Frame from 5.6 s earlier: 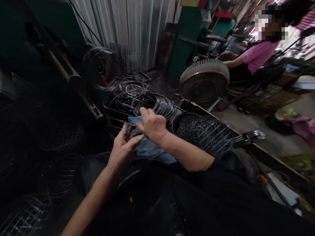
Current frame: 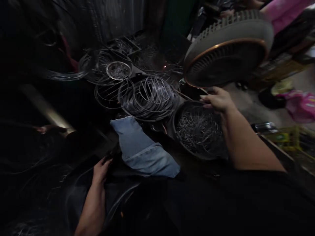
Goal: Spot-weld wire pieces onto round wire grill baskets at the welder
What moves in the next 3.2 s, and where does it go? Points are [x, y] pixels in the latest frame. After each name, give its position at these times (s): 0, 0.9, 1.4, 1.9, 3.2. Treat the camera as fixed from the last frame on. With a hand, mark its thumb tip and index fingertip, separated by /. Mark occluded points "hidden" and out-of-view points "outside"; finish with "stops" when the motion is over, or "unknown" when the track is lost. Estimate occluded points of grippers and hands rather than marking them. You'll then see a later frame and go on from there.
round wire grill basket: [110, 93] [110, 93] [110, 93] [113, 95] [104, 167]
left hand: [112, 159]/[109, 155] [113, 163]/[108, 158] [113, 162]/[109, 156] [104, 167]/[101, 164] unknown
right hand: [201, 97]/[205, 92] [215, 144]/[218, 128] unknown

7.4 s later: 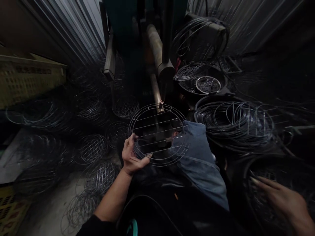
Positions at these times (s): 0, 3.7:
round wire grill basket: [158, 134] [119, 123]
left hand: [149, 153]/[133, 132] [118, 140]/[122, 140]
right hand: [250, 177]/[253, 178] [209, 154]/[211, 157]

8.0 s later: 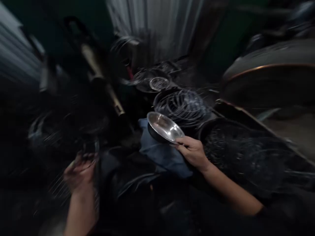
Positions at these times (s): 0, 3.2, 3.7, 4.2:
round wire grill basket: [69, 144] hidden [90, 140] [91, 138]
shiny steel bowl: [165, 128] [137, 155] stops

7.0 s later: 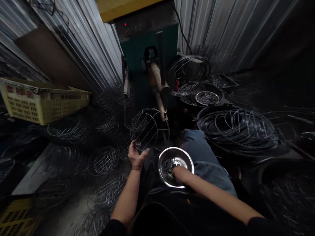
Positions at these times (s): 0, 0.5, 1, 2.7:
round wire grill basket: [149, 129] [149, 115] [149, 103] [153, 113]
right hand: [177, 179]/[173, 179] [174, 175]/[170, 176] [172, 170]/[167, 172] [174, 175]/[168, 175]

